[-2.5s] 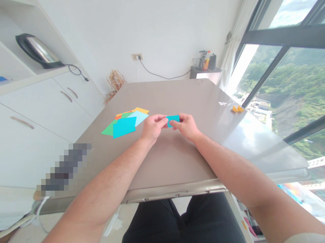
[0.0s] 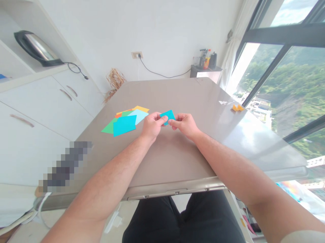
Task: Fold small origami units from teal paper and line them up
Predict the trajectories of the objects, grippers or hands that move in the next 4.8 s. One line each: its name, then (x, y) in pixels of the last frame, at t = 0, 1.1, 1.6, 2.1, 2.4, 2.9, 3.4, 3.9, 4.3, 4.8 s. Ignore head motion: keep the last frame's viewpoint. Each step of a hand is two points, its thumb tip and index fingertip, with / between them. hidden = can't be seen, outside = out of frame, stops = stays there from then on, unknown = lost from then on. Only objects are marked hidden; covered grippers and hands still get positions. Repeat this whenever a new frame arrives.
folded teal origami paper: (168, 117) (165, 115) (165, 115) (167, 115) (169, 117) (170, 116) (174, 113) (170, 117) stops
left hand: (168, 117)/(164, 120) (169, 117)/(167, 120) (170, 118)/(167, 122) (170, 117)/(166, 120) (171, 117)/(167, 120) (167, 114)/(169, 120) (174, 121)/(176, 117) (168, 117)/(167, 115) (167, 116)/(167, 114) (166, 118)/(165, 115)
right hand: (168, 122)/(172, 125) (169, 120)/(171, 124) (171, 120)/(173, 123) (172, 119)/(174, 123) (171, 120)/(175, 123) (173, 118)/(176, 123) (171, 115)/(173, 117) (170, 119)/(171, 120) (172, 119)/(169, 119) (175, 119)/(172, 118)

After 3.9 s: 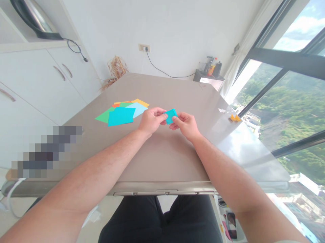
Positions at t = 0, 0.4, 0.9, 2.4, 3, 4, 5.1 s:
folded teal origami paper: (171, 116) (170, 116) (170, 118) (171, 117) (171, 118) (172, 121) (172, 124)
left hand: (169, 115)/(167, 114) (168, 115)/(168, 113) (166, 116)/(166, 113) (169, 113)/(166, 112) (168, 115)/(167, 112) (171, 117)/(170, 115) (172, 119)/(170, 121)

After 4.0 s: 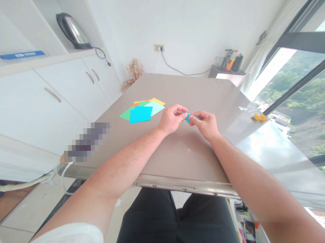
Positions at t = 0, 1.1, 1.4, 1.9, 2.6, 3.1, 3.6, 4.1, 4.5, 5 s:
folded teal origami paper: (189, 119) (189, 122) (188, 123) (188, 120) (186, 116) (185, 117) (184, 117) (184, 113) (187, 114) (187, 115)
left hand: (188, 115)/(187, 112) (189, 117)/(186, 119) (188, 117)/(186, 119) (185, 116)/(183, 118) (186, 115)/(182, 113) (185, 113)/(184, 115) (183, 112)/(178, 113) (186, 114)/(185, 111) (189, 122)/(189, 112) (189, 122)/(189, 113)

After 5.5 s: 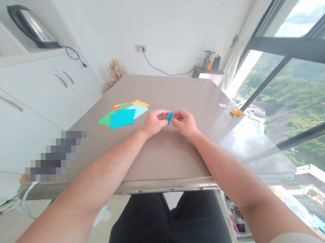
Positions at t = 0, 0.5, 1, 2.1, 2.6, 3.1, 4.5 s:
folded teal origami paper: (170, 117) (173, 116) (172, 116) (171, 123) (170, 127) (169, 126) (169, 120)
left hand: (170, 122)/(172, 114) (173, 123)/(173, 115) (170, 111)/(171, 114) (172, 122)/(168, 125) (171, 124)/(168, 128) (170, 125)/(166, 127) (171, 118)/(168, 121)
right hand: (172, 121)/(171, 118) (175, 118)/(176, 117) (174, 118)/(176, 116) (172, 124)/(175, 127) (174, 128)/(173, 129) (172, 128)/(172, 130) (169, 117)/(171, 121)

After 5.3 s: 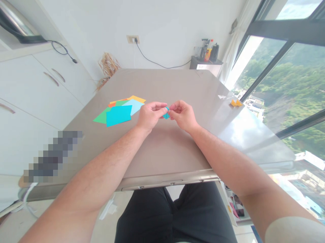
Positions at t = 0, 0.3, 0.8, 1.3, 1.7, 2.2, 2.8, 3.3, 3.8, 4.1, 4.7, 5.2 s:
left hand: (168, 110)/(166, 106) (168, 110)/(166, 109) (167, 110)/(165, 108) (168, 109)/(165, 109) (168, 109)/(166, 108) (164, 108)/(162, 106) (162, 106)/(161, 105) (163, 107)/(162, 106) (166, 114)/(167, 109) (168, 112)/(166, 112) stops
right hand: (166, 111)/(172, 110) (164, 113)/(168, 111) (163, 114)/(167, 117) (162, 115)/(167, 119) (163, 116)/(169, 118) (168, 115)/(169, 117) (167, 116)/(169, 117) (168, 115)/(169, 117) (171, 113)/(173, 115) (168, 116)/(170, 118) (170, 116)/(172, 118) (169, 116)/(173, 119)

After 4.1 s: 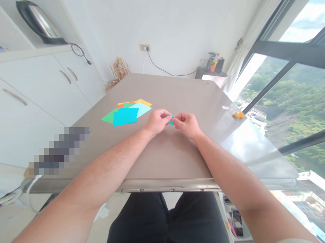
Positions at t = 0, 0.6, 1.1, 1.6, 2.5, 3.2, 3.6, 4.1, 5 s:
right hand: (173, 121)/(175, 123) (175, 122)/(176, 124) (175, 121)/(178, 125) (176, 120)/(177, 119) (177, 120)/(174, 116) (172, 119)/(177, 118) (173, 118)/(177, 117) (176, 118)/(177, 115) (179, 119)/(180, 118)

